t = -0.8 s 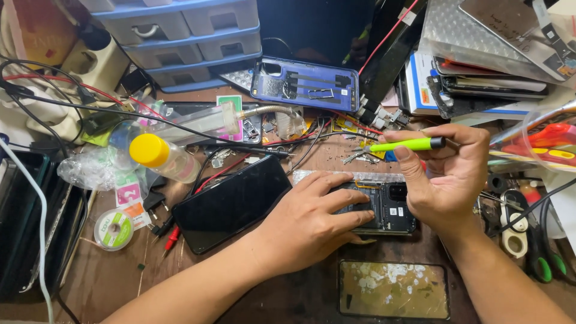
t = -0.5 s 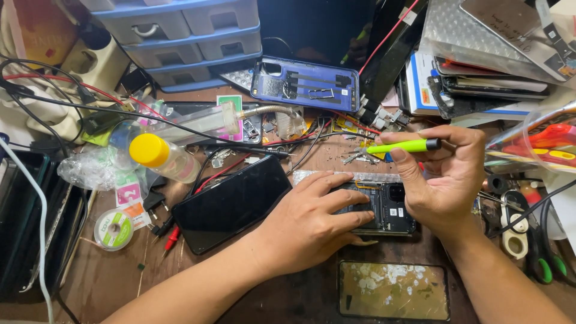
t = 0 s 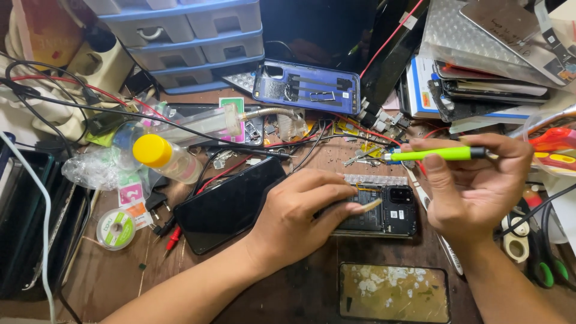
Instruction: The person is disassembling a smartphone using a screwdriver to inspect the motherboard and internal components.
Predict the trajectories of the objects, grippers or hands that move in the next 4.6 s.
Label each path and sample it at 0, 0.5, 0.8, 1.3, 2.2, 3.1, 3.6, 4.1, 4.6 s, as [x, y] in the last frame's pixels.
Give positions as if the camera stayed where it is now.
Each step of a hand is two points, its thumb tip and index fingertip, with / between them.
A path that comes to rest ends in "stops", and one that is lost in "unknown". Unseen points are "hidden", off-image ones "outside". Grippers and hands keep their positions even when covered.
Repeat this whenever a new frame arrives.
lime green precision screwdriver: [427, 155] [440, 180] [426, 183] [434, 189] [415, 205] [401, 216] [405, 221] [437, 200] [499, 165]
left hand: [360, 209]/[353, 194] [354, 197]/[347, 183] [354, 199]/[349, 188] [352, 196]/[341, 201] [345, 195]/[334, 201] [348, 195]/[331, 207] [354, 200]/[345, 203] [367, 210]/[366, 183] [377, 244]/[377, 205]
right hand: [427, 154]/[471, 143] [448, 178]/[498, 163] [431, 180]/[484, 161] [434, 191]/[492, 175] [422, 222]/[395, 201] [383, 216]/[444, 221] [384, 221]/[449, 229] [416, 211]/[453, 195] [474, 164]/[558, 152]

